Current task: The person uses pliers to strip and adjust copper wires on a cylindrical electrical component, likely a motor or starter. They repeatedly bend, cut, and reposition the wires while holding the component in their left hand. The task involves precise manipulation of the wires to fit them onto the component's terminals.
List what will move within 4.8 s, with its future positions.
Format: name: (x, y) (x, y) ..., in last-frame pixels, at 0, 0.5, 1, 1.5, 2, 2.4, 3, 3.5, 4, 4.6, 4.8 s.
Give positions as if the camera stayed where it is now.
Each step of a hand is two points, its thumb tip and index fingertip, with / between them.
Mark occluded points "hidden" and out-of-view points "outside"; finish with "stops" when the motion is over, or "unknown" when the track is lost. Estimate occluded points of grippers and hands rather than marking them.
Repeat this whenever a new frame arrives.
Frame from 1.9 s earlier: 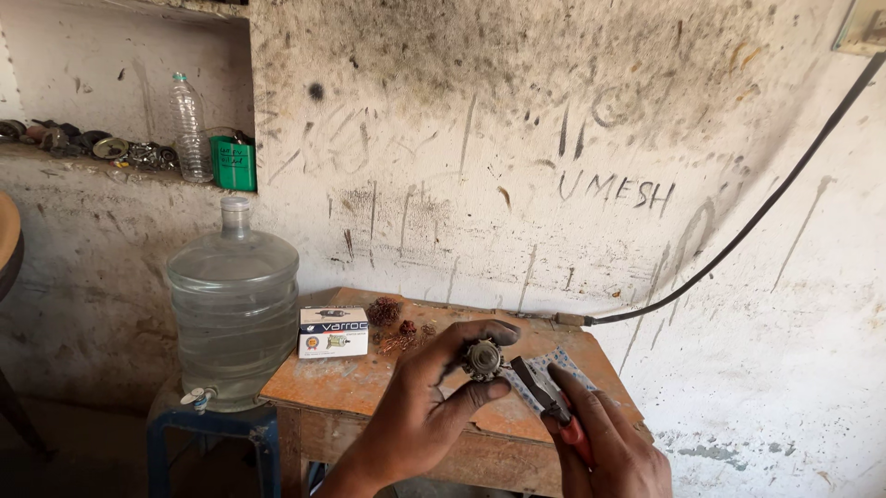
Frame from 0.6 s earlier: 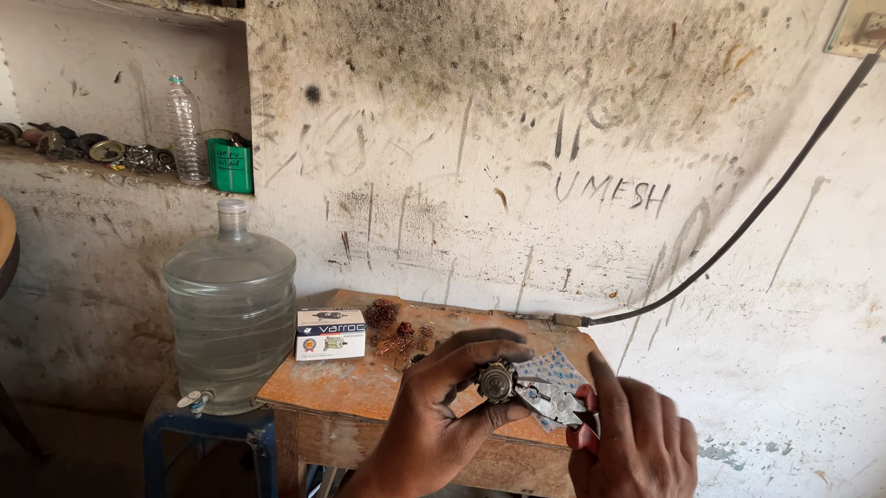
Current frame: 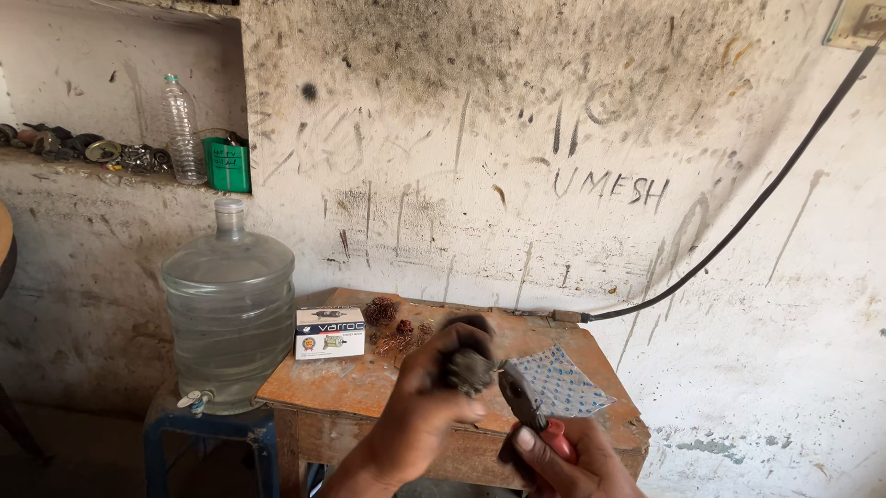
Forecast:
motor armature with copper windings: (468, 369) (435, 334) (407, 325) (444, 354) (471, 377) (478, 386) (474, 402) (469, 428) (469, 385) (470, 381) (478, 378)
red-handled pliers: (534, 421) (530, 418) (529, 444) (539, 423) (539, 411) (544, 419) (529, 438) (511, 475) (528, 418) stops
left hand: (479, 405)/(488, 367) (421, 325)/(442, 322) (442, 329)/(420, 298) (429, 312)/(461, 335) (448, 329)/(490, 355) (469, 343)/(493, 372) (477, 346)/(510, 382) (486, 379)/(511, 414) (464, 339)/(502, 352) (458, 342)/(500, 331) (467, 348)/(501, 338)
right hand: (526, 431)/(536, 437) (525, 423)/(510, 456) (515, 461)/(515, 467) (524, 436)/(525, 403) (552, 412)/(560, 352) (559, 410)/(576, 363) (501, 447)/(518, 458) (509, 469)/(502, 475) (518, 433)/(518, 382) (550, 428)/(548, 357) (546, 427)/(548, 360)

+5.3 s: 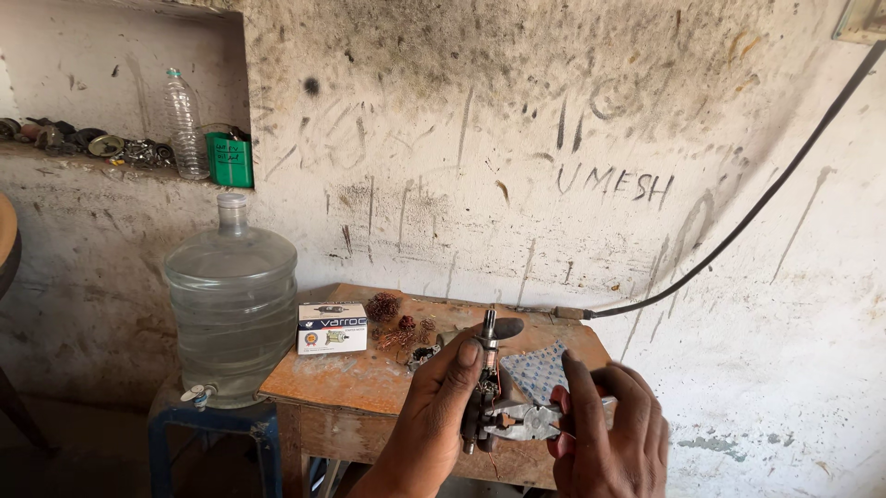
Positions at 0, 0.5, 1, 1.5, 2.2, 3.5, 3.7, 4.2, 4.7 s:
motor armature with copper windings: (482, 389) (484, 392) (478, 400) (476, 396) (472, 378) (485, 391) (481, 398) (473, 404) (471, 408)
red-handled pliers: (543, 422) (536, 433) (524, 442) (518, 440) (545, 403) (536, 418) (525, 430) (524, 436) (514, 440)
left hand: (466, 347)/(507, 333) (466, 349)/(506, 370) (470, 347)/(504, 377) (466, 340)/(508, 376) (448, 329)/(490, 356) (471, 351)/(497, 377) (470, 351)/(499, 390) (479, 352)/(491, 397) (483, 374)/(489, 406)
right hand: (568, 421)/(573, 362) (531, 424)/(543, 409) (517, 460)/(526, 454) (518, 436)/(505, 444) (565, 419)/(567, 346) (552, 417)/(560, 377) (510, 437)/(521, 412) (505, 449)/(512, 460) (505, 458)/(507, 473)

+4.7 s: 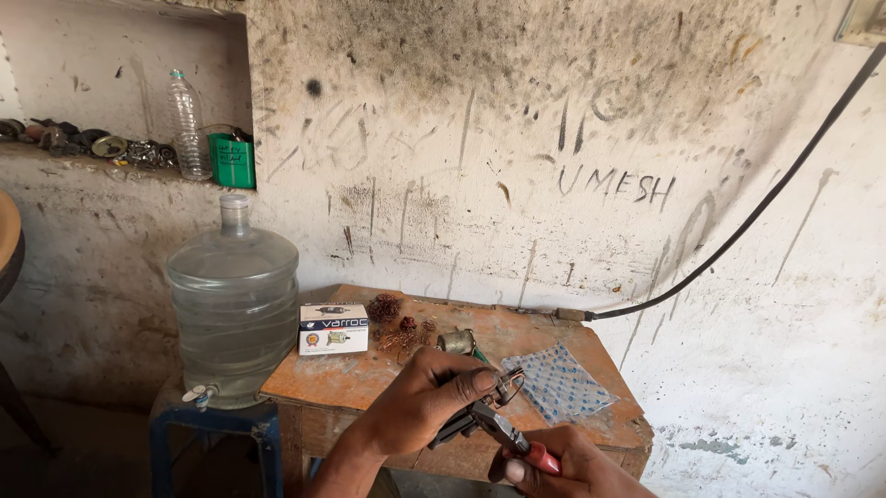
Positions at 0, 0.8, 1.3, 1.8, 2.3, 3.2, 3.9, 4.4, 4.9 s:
motor armature with copper windings: (473, 411) (470, 415) (453, 368) (465, 393) (426, 339) (434, 326) (414, 318) (428, 330) (420, 335)
red-handled pliers: (516, 443) (603, 426) (573, 452) (565, 445) (574, 415) (615, 447) (504, 385) (489, 399) (489, 399)
left hand: (486, 376)/(492, 409) (476, 372)/(493, 406) (487, 390)/(479, 387) (508, 416)/(504, 401) (451, 357)/(440, 342) (449, 338)/(452, 298) (428, 343)/(432, 288) (440, 348)/(444, 293) (433, 355)/(436, 287)
right hand: (508, 461)/(509, 476) (599, 446)/(581, 459) (574, 485)/(584, 472) (554, 471)/(564, 471) (577, 439)/(566, 443) (644, 485)/(629, 469) (501, 406)/(528, 398) outside/(498, 474) outside

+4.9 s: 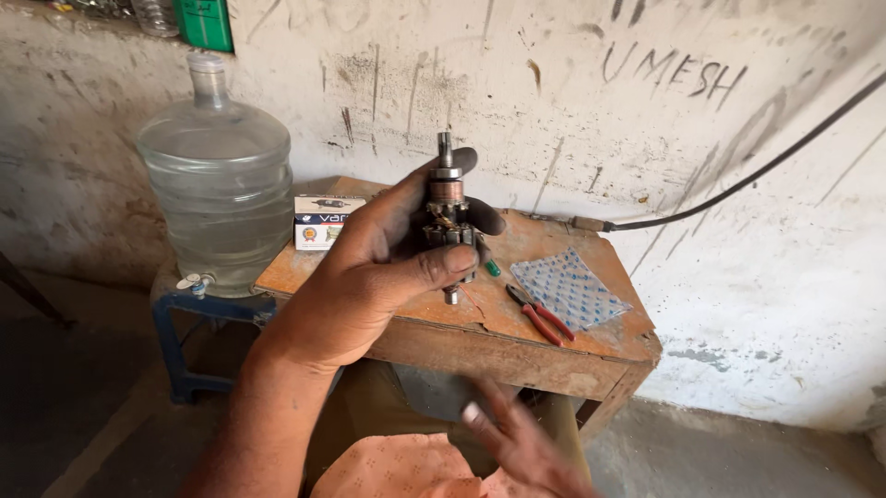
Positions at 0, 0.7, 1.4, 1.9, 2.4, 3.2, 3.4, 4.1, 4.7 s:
motor armature with copper windings: (447, 223) (448, 224) (495, 234) (512, 241) (489, 237) (473, 233) (484, 237) (474, 226) (492, 239)
red-handled pliers: (540, 314) (540, 314) (540, 314) (589, 293) (644, 270) (741, 332) (787, 361) (695, 341) (649, 345)
left hand: (467, 250)/(469, 161) (471, 265)/(473, 158) (508, 269)/(516, 202) (523, 291)/(527, 196) (511, 276)/(507, 198) (517, 270)/(492, 193) (522, 271)/(505, 213) (457, 198)/(504, 193) (462, 218)/(504, 203)
right hand: (462, 442)/(473, 392) (516, 384)/(546, 335) (575, 279)/(586, 265) (529, 307)/(541, 295) (670, 260)/(646, 251) (627, 321)/(630, 271) (621, 323)/(639, 270) (595, 333)/(598, 265) (582, 337)/(583, 272)

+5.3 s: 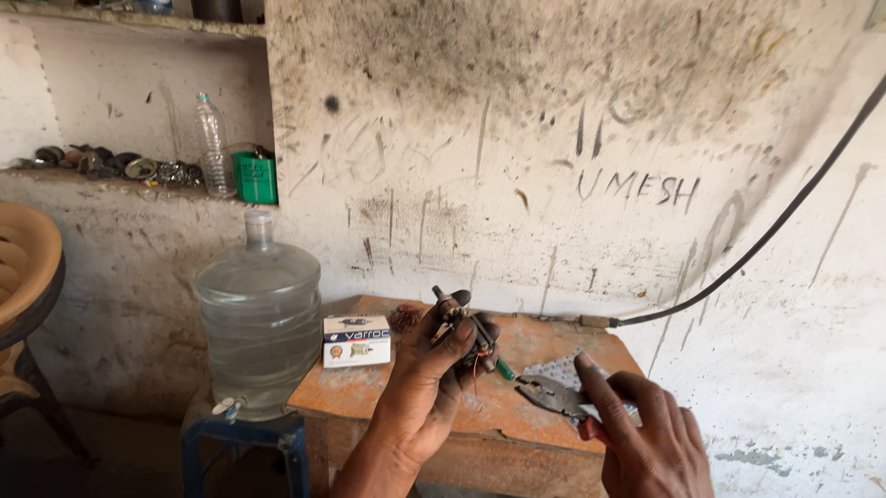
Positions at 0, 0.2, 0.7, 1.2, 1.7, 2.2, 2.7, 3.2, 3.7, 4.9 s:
motor armature with copper windings: (465, 332) (464, 333) (480, 356) (508, 359) (504, 348) (493, 347) (487, 343) (486, 341) (482, 340) (498, 370)
red-handled pliers: (573, 408) (578, 404) (593, 387) (609, 383) (604, 380) (602, 384) (599, 385) (596, 390) (598, 390) (620, 422)
left hand: (465, 328)/(467, 308) (465, 323)/(468, 309) (479, 341)/(494, 328) (533, 386)/(524, 342) (501, 362)/(512, 333) (470, 342)/(500, 316) (473, 332)/(481, 322) (467, 326)/(484, 326) (455, 325)/(496, 319) (487, 397)/(511, 337)
right hand: (597, 417)/(579, 359) (593, 413)/(581, 355) (600, 401)/(593, 345) (607, 405)/(610, 342) (605, 406)/(610, 340) (602, 408)/(609, 342) (601, 408)/(606, 343) (600, 413)/(602, 344) (601, 412)/(602, 345) (602, 420)/(604, 367)

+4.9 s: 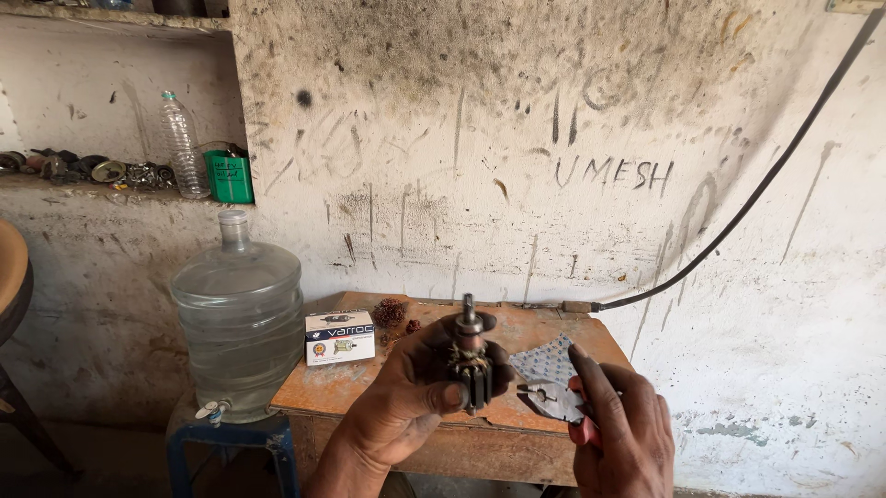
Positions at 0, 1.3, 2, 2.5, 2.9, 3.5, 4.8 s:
motor armature with copper windings: (469, 361) (444, 324) (310, 398) (259, 446) outside outside outside
red-handled pliers: (570, 407) (557, 378) (384, 413) (448, 400) (311, 474) outside (315, 456)
left hand: (457, 388)/(483, 327) (476, 353)/(462, 307) (322, 429)/(313, 383) (261, 472)/(259, 425) outside/(187, 477) outside outside
right hand: (577, 404)/(576, 352) (575, 388)/(570, 339) (390, 436)/(394, 415) (423, 410)/(434, 394) outside/(298, 481) outside outside/(294, 486)

